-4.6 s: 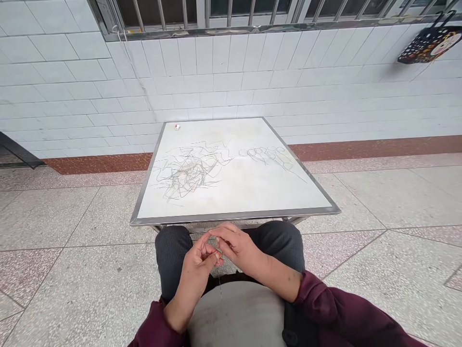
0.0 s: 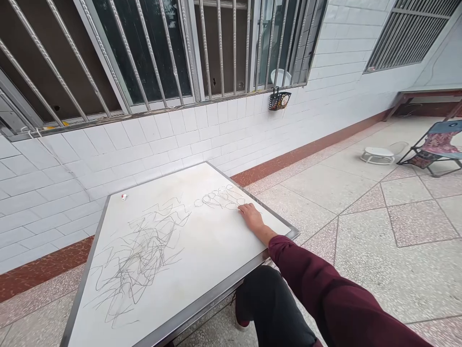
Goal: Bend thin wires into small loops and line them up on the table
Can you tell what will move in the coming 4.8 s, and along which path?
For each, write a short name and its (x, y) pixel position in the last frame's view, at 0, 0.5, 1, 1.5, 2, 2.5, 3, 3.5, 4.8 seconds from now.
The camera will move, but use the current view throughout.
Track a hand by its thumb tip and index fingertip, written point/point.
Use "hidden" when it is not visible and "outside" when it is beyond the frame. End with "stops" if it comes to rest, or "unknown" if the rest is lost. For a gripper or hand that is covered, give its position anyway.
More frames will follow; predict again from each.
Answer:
thin wire with a loop and tail: (233, 205) (233, 207) (219, 222) (188, 297) (191, 315) (192, 320) (192, 321) (203, 318) (196, 344)
right hand: (240, 211)/(238, 210) (247, 212)/(244, 211) (232, 233)/(229, 233) (208, 318)/(202, 314) (208, 321)/(202, 312) (204, 345)/(202, 328) (205, 333)/(206, 336) (210, 316)/(203, 301) (206, 346)/(203, 337)

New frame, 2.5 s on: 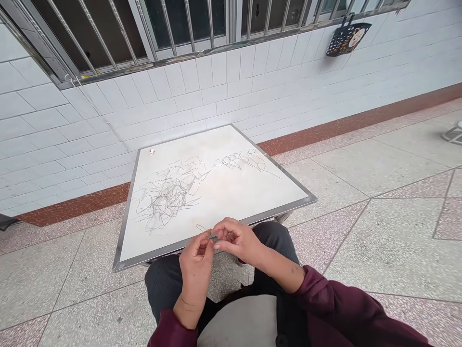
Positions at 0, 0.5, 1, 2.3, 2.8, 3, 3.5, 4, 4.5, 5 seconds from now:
thin wire with a loop and tail: (206, 231) (206, 233) (214, 232) (208, 244) (208, 244) (208, 243) (210, 243) (206, 251) (205, 255) (205, 250)
left hand: (213, 242)/(211, 234) (210, 248)/(213, 237) (213, 251)/(215, 243) (214, 254)/(214, 245) (213, 254)/(210, 241) (215, 256)/(214, 243) (214, 255)/(207, 235) (217, 260)/(197, 233) (216, 260)/(200, 235) (217, 260)/(204, 238)
right hand: (214, 243)/(213, 236) (216, 238)/(216, 241) (220, 230)/(215, 224) (215, 244)/(213, 242) (216, 242)/(216, 242) (216, 243)/(217, 242) (215, 245)/(215, 243) (215, 256)/(207, 254) (210, 260)/(207, 261) (207, 253)/(205, 252)

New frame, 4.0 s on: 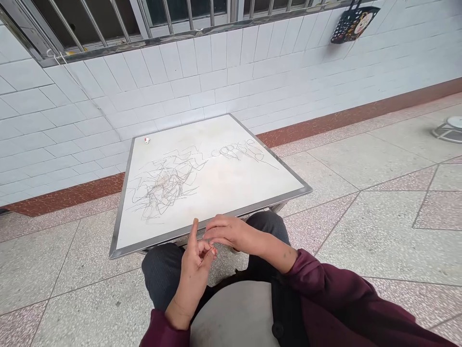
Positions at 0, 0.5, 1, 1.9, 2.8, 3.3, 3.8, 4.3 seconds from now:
thin wire with a loop and tail: (204, 238) (203, 242) (202, 237) (206, 219) (255, 167) (250, 159) stops
left hand: (214, 246)/(194, 221) (214, 246)/(197, 223) (215, 246)/(201, 226) (210, 226)/(199, 216) (247, 215)/(245, 212) unknown
right hand: (213, 243)/(205, 241) (208, 246)/(204, 248) (204, 240)/(202, 240) (218, 234)/(215, 234) (260, 173)/(257, 176) (256, 170)/(253, 169) (254, 188)/(250, 185) (261, 171)/(257, 169)

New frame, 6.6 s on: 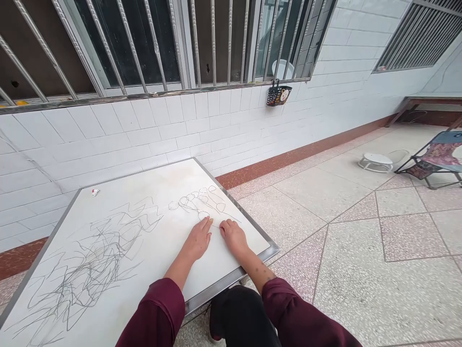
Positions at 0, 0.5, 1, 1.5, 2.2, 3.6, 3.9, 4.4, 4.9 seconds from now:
left hand: (209, 233)/(213, 220) (209, 233)/(213, 220) (214, 270)/(209, 243) outside/(168, 331) outside/(18, 346) outside outside outside/(44, 346) outside/(50, 344)
right hand: (221, 227)/(221, 230) (221, 228)/(222, 229) (230, 225)/(229, 227) (233, 239)/(234, 238) (232, 242)/(233, 242) (229, 244)/(229, 243) (228, 244)/(228, 244) (193, 268)/(194, 264) (69, 324)/(75, 316)

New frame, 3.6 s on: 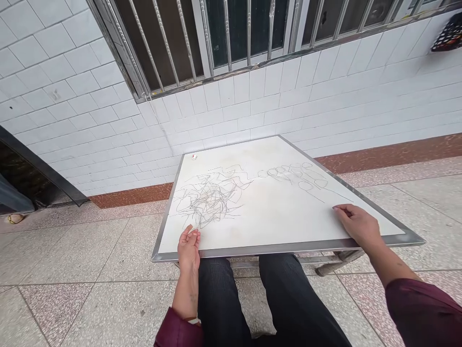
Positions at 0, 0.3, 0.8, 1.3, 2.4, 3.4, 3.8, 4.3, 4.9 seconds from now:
thin bent wire: hidden hidden hidden (204, 220) (210, 224) (240, 239) (245, 244) (249, 253) (249, 260)
left hand: (195, 232)/(192, 226) (195, 233)/(190, 226) (202, 234)/(194, 226) (204, 235)/(197, 226) (206, 234)/(201, 228) (237, 247)/(238, 233) (242, 251)/(237, 233) (240, 250)/(236, 233) (233, 252)/(234, 236)
right hand: (336, 211)/(335, 212) (335, 211)/(334, 212) (298, 215)/(297, 215) (208, 218)/(208, 217) (216, 217)/(217, 220) (246, 235)/(238, 232) (252, 238)/(243, 232) (250, 246)/(245, 242) (256, 250)/(246, 250)

